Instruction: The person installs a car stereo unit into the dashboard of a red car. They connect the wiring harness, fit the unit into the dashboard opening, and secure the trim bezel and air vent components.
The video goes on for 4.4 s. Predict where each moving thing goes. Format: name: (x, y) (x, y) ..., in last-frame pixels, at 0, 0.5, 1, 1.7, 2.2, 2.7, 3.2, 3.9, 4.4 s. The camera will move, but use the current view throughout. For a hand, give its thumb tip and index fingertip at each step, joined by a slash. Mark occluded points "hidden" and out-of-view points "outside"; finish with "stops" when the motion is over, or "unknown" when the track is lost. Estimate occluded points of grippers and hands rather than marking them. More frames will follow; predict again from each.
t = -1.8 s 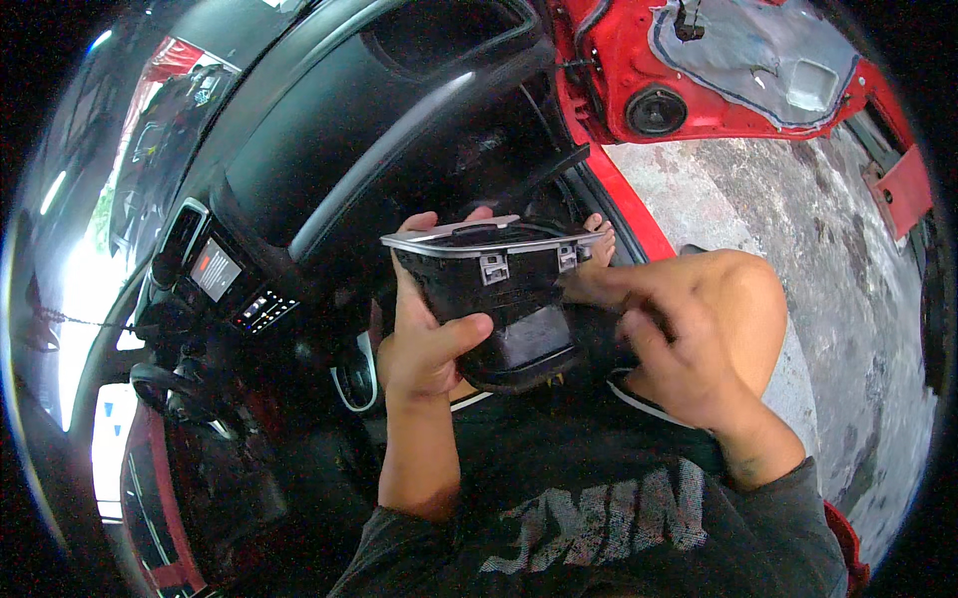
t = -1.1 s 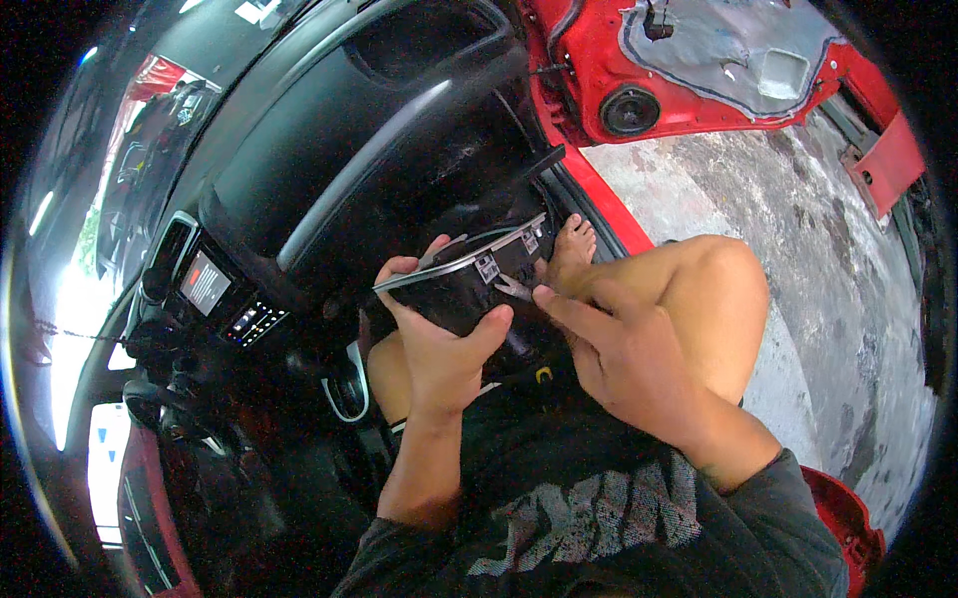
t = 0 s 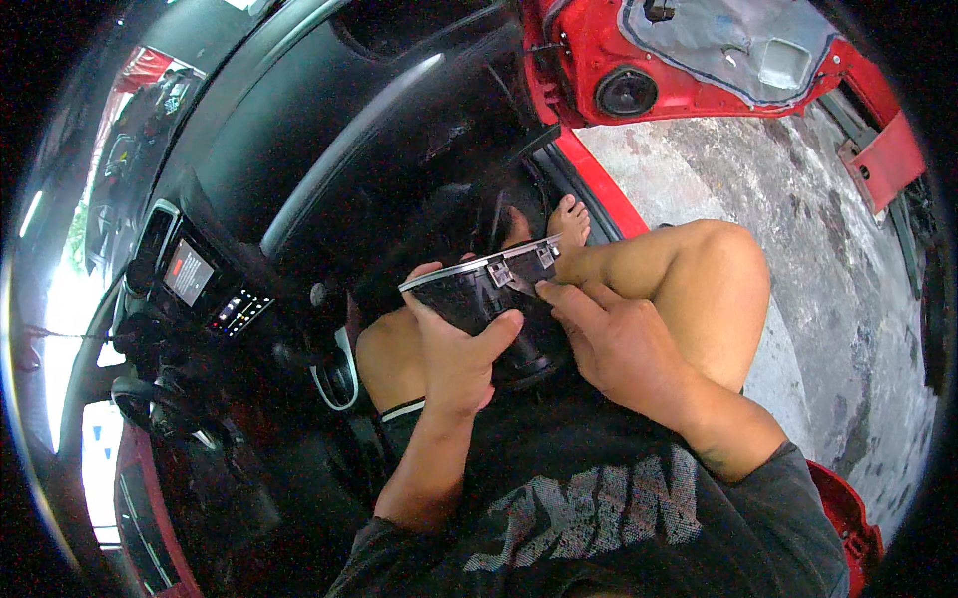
black air vent housing: (494, 311) (503, 327) (491, 330) (485, 330) (500, 321) (501, 322) (491, 321) (526, 350) (517, 363)
silver vent trim bezel: (482, 262) (491, 280) (476, 274) (457, 273) (464, 281) (467, 278) (459, 272) (526, 332) (517, 359)
metal forked pry tool: (530, 289) (551, 309) (562, 288) (555, 281) (555, 273) (549, 279) (572, 296) (620, 288) (639, 320)
left hand: (518, 318)/(445, 266) (520, 338)/(451, 269) (487, 339)/(424, 250) (478, 340)/(406, 265) (507, 341)/(411, 285) (498, 341)/(439, 288) (489, 342)/(408, 270) (526, 415)/(448, 261) (528, 422)/(453, 260)
right hand: (567, 322)/(551, 294) (581, 327)/(563, 303) (599, 310)/(571, 287) (610, 318)/(577, 282) (599, 314)/(573, 276) (603, 316)/(570, 282) (590, 312)/(578, 280) (590, 370)/(570, 310) (592, 409)/(575, 326)

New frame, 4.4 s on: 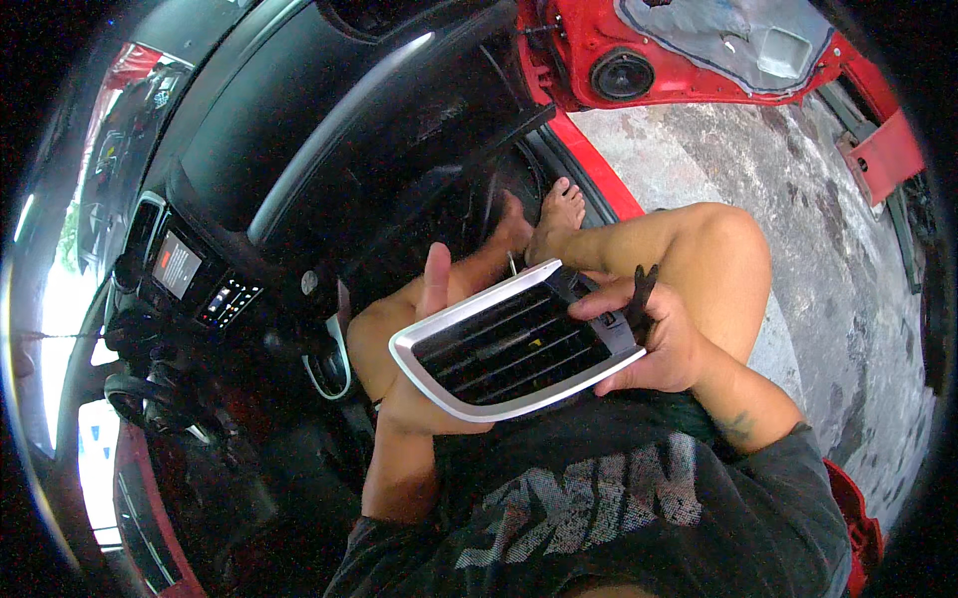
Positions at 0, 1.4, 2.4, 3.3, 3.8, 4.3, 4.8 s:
black air vent housing: (512, 348) (507, 343) (487, 310) (486, 307) (446, 331) (461, 325) (497, 328)
silver vent trim bezel: (512, 344) (507, 337) (495, 302) (491, 304) (433, 258) (442, 239) (479, 266)
metal forked pry tool: (639, 303) (650, 272) (660, 305) (625, 345) (544, 285) (513, 280) (532, 288)
left hand: (524, 410)/(443, 240) (514, 415)/(443, 241) (512, 362)/(427, 232) (511, 353)/(381, 230) (432, 281)/(505, 266) (456, 275)/(520, 243) (458, 301)/(502, 276)
right hand: (591, 396)/(572, 309) (600, 381)/(586, 272) (586, 362)/(587, 286) (564, 395)/(583, 293) (579, 315)/(558, 264) (555, 333)/(524, 273) (566, 320)/(545, 272)

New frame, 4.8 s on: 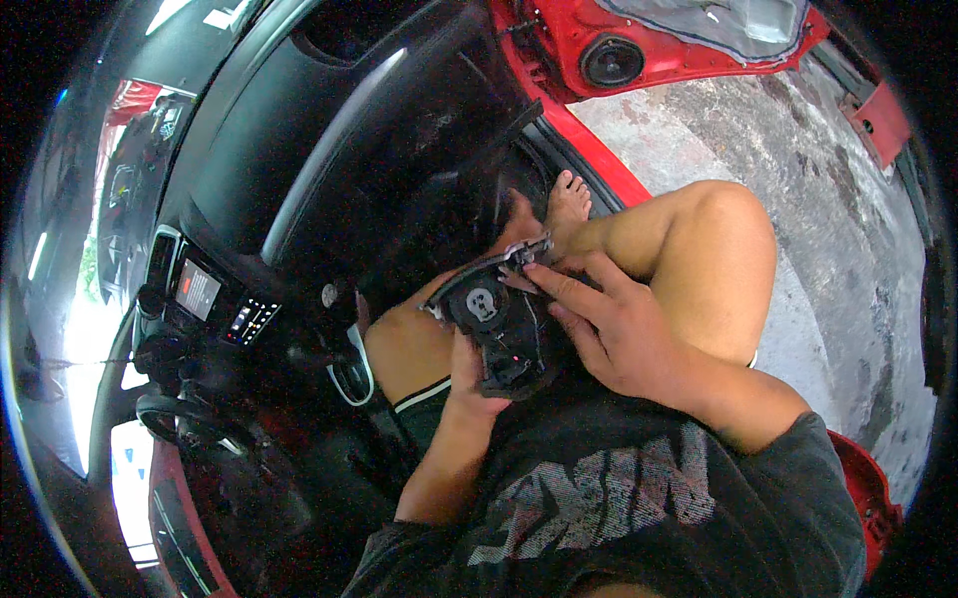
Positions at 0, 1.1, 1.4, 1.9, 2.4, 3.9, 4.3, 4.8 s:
black air vent housing: (501, 326) (537, 366) (520, 408) (516, 424) (515, 429) (514, 432) (513, 425) (519, 412)
silver vent trim bezel: (479, 268) (498, 353) (480, 409) (473, 436) (473, 442) (477, 442) (473, 439) (471, 431)
metal forked pry tool: (524, 284) (519, 395) (518, 418) (533, 430) (502, 409) (513, 421) (508, 421) (517, 357)
left hand: (462, 303)/(504, 275) (452, 419)/(494, 348) (467, 371)/(480, 334) (465, 414)/(453, 386) (468, 437)/(452, 402) (500, 458)/(468, 415) (514, 437)/(472, 411) (508, 433)/(470, 397)
right hand: (561, 313)/(534, 268) (556, 431)/(533, 320) (576, 450)/(499, 392) (569, 451)/(509, 410) (562, 409)/(532, 383) (572, 421)/(547, 404) (553, 424)/(556, 411) (542, 416)/(539, 362)

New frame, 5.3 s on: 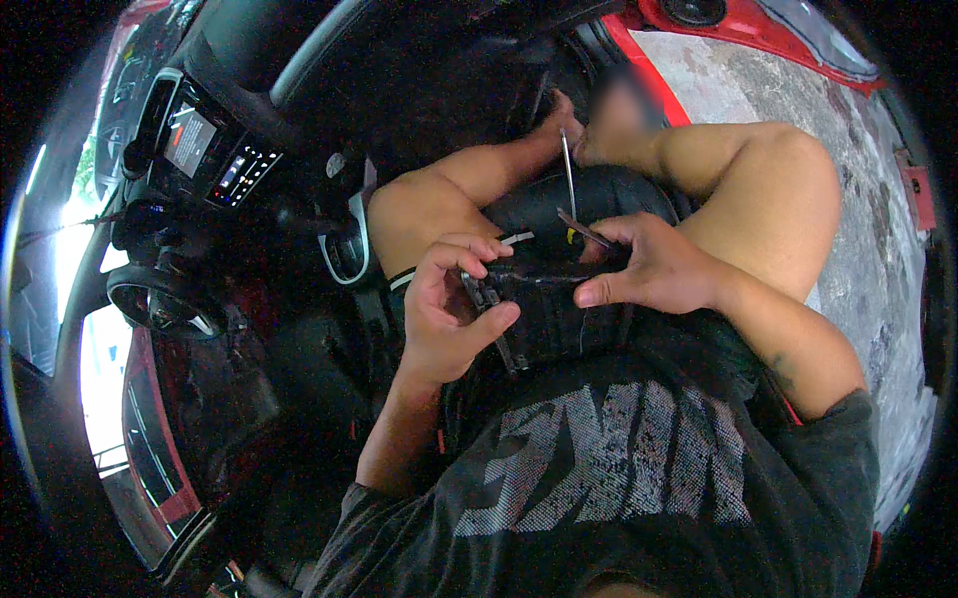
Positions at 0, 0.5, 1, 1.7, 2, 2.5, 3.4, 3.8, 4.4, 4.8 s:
black air vent housing: (551, 311) (543, 291) (544, 299) (555, 298) (554, 297) (560, 286) (565, 279) (448, 327) (488, 330) (488, 330)
silver vent trim bezel: (491, 318) (496, 309) (496, 316) (492, 319) (484, 319) (458, 299) (395, 263) (354, 225) (479, 85) (507, 101)
metal forked pry tool: (588, 233) (562, 334) (568, 340) (555, 343) (552, 347) (601, 213) hidden hidden (638, 103) (710, 77)
left hand: (515, 307)/(479, 266) (521, 261)/(481, 246) (527, 274)/(484, 263) (526, 277)/(481, 268) (522, 288)/(475, 271) (461, 262)/(445, 223) (313, 228)/(351, 145) (242, 177)/(318, 81) (340, 65)/(380, 113) (342, 78)/(396, 140)
right hand: (580, 303)/(592, 270) (631, 338)/(606, 321) (625, 354)/(630, 336) (583, 348)/(599, 327) (581, 351)/(595, 323) (607, 302)/(596, 250) (609, 299)/(588, 239) (499, 299)/(495, 247) (641, 87)/(586, 108) (645, 97)/(623, 97)

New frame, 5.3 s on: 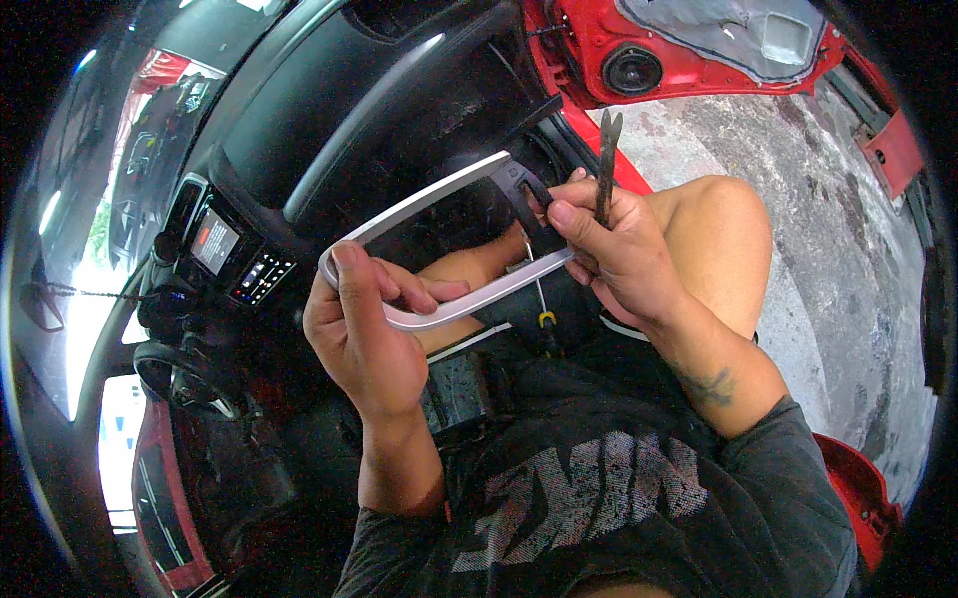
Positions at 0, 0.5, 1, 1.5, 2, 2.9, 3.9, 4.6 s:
silver vent trim bezel: (449, 242) (447, 245) (437, 230) (457, 173) (466, 207) (461, 196) (470, 223) (461, 242)
metal forked pry tool: (606, 170) (597, 170) (596, 171) (611, 168) (563, 202) (579, 179) (583, 184) (582, 195)
left hand: (327, 245)/(386, 287) (335, 253)/(391, 290) (306, 265)/(368, 244) (411, 241)/(389, 197) (474, 223)/(463, 202) (439, 247)/(442, 223) (434, 283)/(429, 248) (408, 269)/(415, 258)
right hand: (553, 206)/(541, 206) (552, 203)/(540, 208) (556, 196)/(538, 210) (562, 189)/(549, 197) (531, 233)/(508, 229) (550, 199)/(548, 209) (544, 217)/(549, 221) (535, 238)/(540, 228)

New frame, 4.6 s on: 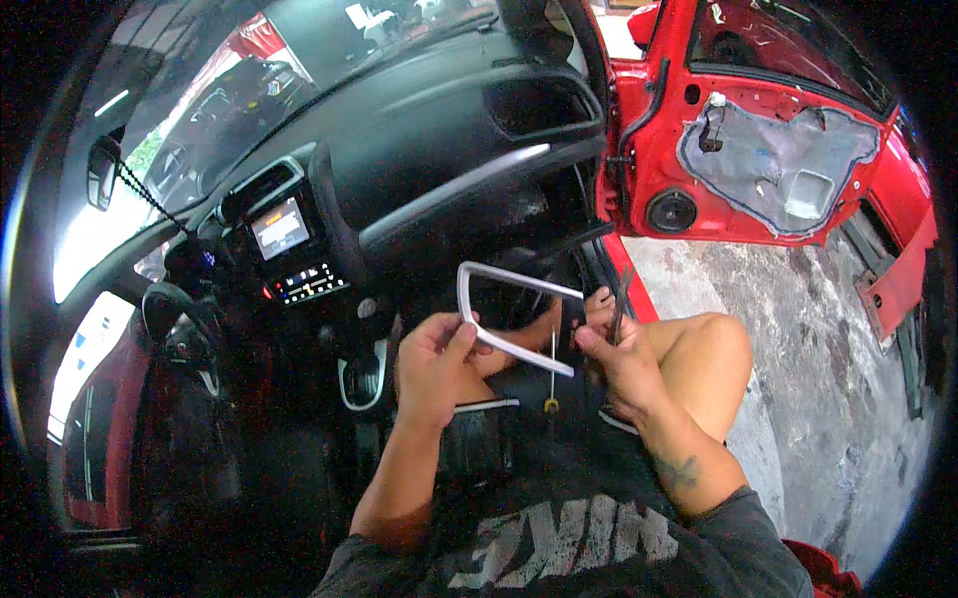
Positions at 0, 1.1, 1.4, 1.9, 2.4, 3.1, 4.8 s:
silver vent trim bezel: (519, 317) (528, 311) (527, 314) (521, 336) (519, 333) (519, 318) (320, 457)
metal forked pry tool: (620, 306) (626, 297) (624, 297) (623, 303) (622, 301) (627, 303) (577, 334)
left hand: (470, 324)/(476, 318) (471, 329)/(484, 316) (468, 323)/(462, 297) (465, 288)/(464, 283) (447, 277)/(461, 279) (449, 300)/(456, 284) (309, 483)/(301, 481)
right hand: (577, 331)/(581, 324) (599, 305)/(590, 309) (593, 311)/(590, 317) (583, 326)/(577, 332) (585, 325)/(579, 335) (584, 324)/(581, 326) (557, 360)/(556, 355)

